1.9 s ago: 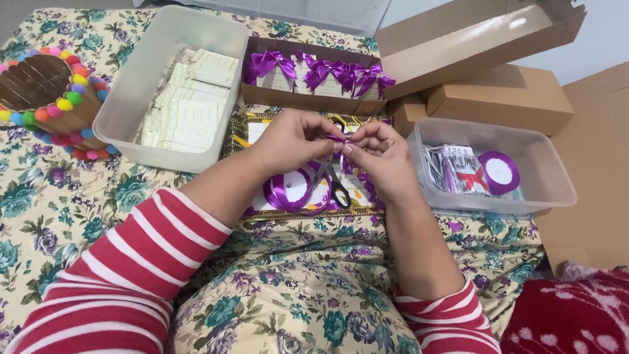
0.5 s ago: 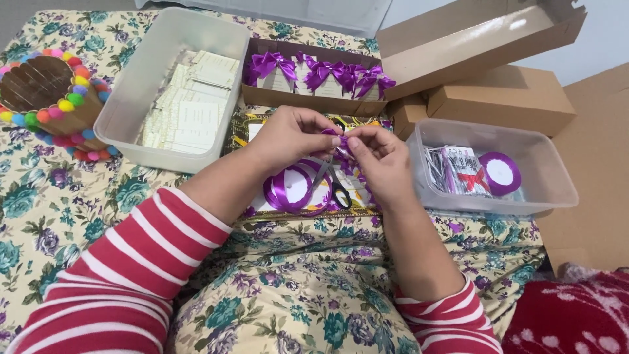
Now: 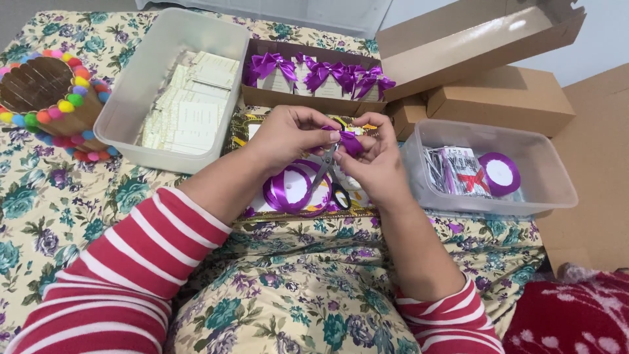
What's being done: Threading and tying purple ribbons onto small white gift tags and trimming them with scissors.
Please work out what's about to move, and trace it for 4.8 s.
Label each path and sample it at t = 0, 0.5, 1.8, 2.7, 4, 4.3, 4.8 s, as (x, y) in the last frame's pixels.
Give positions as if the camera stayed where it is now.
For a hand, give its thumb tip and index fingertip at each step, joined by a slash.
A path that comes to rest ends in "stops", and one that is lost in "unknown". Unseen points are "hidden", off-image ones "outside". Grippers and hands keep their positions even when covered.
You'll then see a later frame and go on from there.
purple ribbon bow with silver twist tie: (346, 143) (344, 144) (335, 144) (333, 140) (341, 143) (337, 150) (351, 160)
left hand: (334, 140)/(335, 128) (333, 142)/(335, 133) (332, 155)/(341, 108) (336, 152)/(340, 105) (327, 114)/(336, 137) (342, 142)/(343, 142) (340, 160)/(342, 154)
right hand: (336, 157)/(358, 123) (338, 153)/(345, 135) (343, 145)/(343, 141) (346, 142)/(345, 140) (354, 148)/(349, 150) (351, 154)/(340, 157) (354, 165)/(339, 167)

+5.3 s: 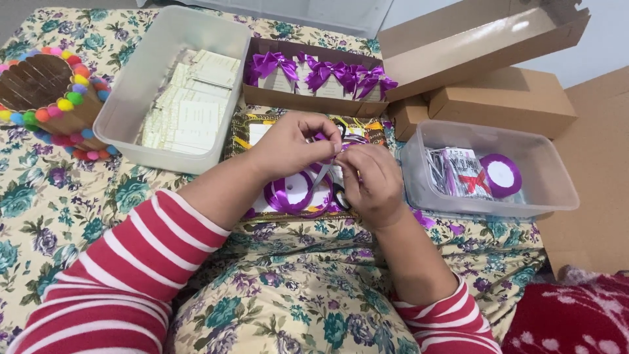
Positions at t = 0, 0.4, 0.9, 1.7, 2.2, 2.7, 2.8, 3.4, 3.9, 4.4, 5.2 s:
purple ribbon bow with silver twist tie: (339, 150) (340, 150) (340, 153) (341, 151) (338, 153) (337, 153) (338, 153) (347, 143) (349, 141) (344, 139) (351, 134)
left hand: (335, 152)/(339, 151) (338, 150)/(342, 148) (338, 156)/(342, 146) (330, 128)/(335, 130) (335, 158)/(336, 152) (334, 157)/(338, 153) (334, 157)/(337, 154) (333, 145)/(333, 140) (332, 145)/(335, 140) (332, 138)/(336, 142) (342, 143)/(343, 142)
right hand: (340, 154)/(339, 156) (348, 151)/(352, 150) (351, 151)/(351, 146) (348, 150)/(350, 144) (347, 152)/(348, 146) (347, 153)/(347, 147) (349, 151)/(348, 145) (345, 153)/(364, 127) (352, 150)/(368, 119) (337, 159)/(346, 136) (343, 160)/(340, 140)

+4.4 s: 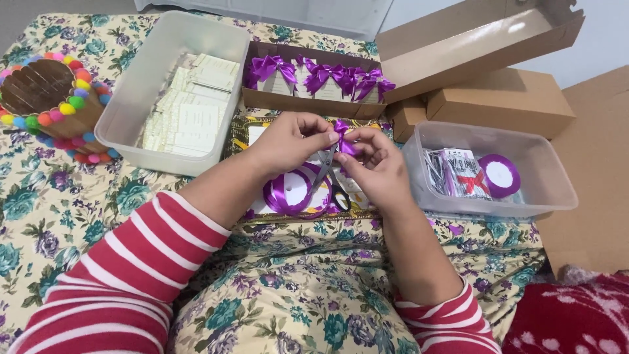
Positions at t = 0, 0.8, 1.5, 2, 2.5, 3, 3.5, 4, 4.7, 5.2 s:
purple ribbon bow with silver twist tie: (343, 140) (350, 135) (349, 139) (349, 134) (345, 140) (344, 147) (348, 147) (350, 149) stops
left hand: (331, 139)/(335, 143) (341, 144)/(342, 143) (341, 148)/(342, 145) (334, 140)/(337, 140) (335, 142)/(337, 141) (333, 151)/(333, 154) (334, 150)/(336, 155) (332, 152)/(336, 148) (342, 160)/(338, 155) (333, 156)/(335, 161)
right hand: (336, 159)/(345, 137) (342, 161)/(339, 141) (336, 163)/(352, 132) (358, 150)/(351, 149) (347, 152)/(361, 133) (346, 163)/(360, 139) (346, 156)/(367, 122) (348, 152)/(369, 123) (351, 152)/(375, 131) (350, 152)/(377, 136)

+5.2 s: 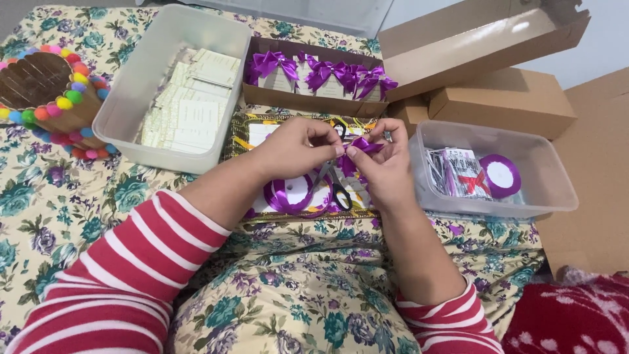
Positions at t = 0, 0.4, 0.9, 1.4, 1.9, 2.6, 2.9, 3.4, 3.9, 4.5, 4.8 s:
purple ribbon bow with silver twist tie: (354, 151) (353, 151) (347, 150) (345, 141) (344, 139) (344, 146) (345, 141) (344, 140) (342, 138) (338, 153) (340, 155)
left hand: (334, 154)/(336, 159) (333, 154)/(337, 160) (337, 147)/(337, 145) (333, 143)/(334, 145) (333, 139)/(335, 145) (336, 134)/(336, 146) (332, 143)/(334, 147) (329, 137)/(332, 143) (327, 135)/(330, 143) (333, 143)/(335, 151) (333, 151)/(336, 154)
right hand: (351, 150)/(378, 134) (352, 147)/(378, 133) (347, 154)/(371, 123) (348, 154)/(369, 126) (348, 155)/(369, 121) (344, 155)/(371, 125) (355, 145)/(369, 127) (361, 141)/(367, 128) (352, 149)/(367, 131) (348, 147)/(358, 129) (348, 148)/(350, 138)

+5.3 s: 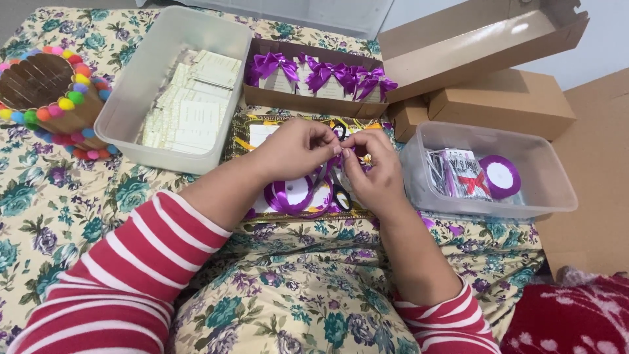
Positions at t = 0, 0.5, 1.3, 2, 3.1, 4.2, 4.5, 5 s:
left hand: (333, 152)/(334, 160) (334, 147)/(337, 152) (332, 151)/(336, 154) (331, 153)/(335, 156) (334, 145)/(337, 149) (333, 158)/(336, 158) (337, 163)/(339, 158) (337, 139)/(342, 124)
right hand: (347, 148)/(343, 144) (349, 154)/(351, 146) (346, 157)/(350, 150) (346, 155)/(351, 146) (343, 150)/(343, 150) (343, 155)/(349, 153) (341, 156)/(350, 153) (345, 156)/(361, 144)

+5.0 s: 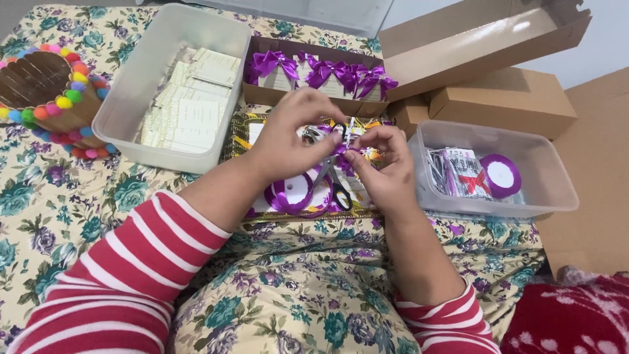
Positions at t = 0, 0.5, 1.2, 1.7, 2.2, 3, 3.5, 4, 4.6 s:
purple ribbon bow with silver twist tie: (343, 153) (343, 153) (350, 151) (344, 149) (348, 157) (347, 147) (349, 148) (353, 143) (353, 150)
left hand: (338, 137)/(343, 122) (342, 149)/(347, 142) (339, 152)/(342, 152) (334, 147)/(335, 152) (336, 165)/(335, 169) (334, 145)/(336, 152) (333, 146)/(328, 152) (307, 103)/(315, 80) (190, 132)/(198, 102)
right hand: (346, 155)/(362, 143) (351, 150)/(367, 142) (353, 145)/(364, 129) (346, 159)/(361, 131) (355, 147)/(350, 149) (347, 152)/(361, 134) (340, 158)/(359, 131) (355, 150)/(367, 130) (369, 158)/(364, 132)

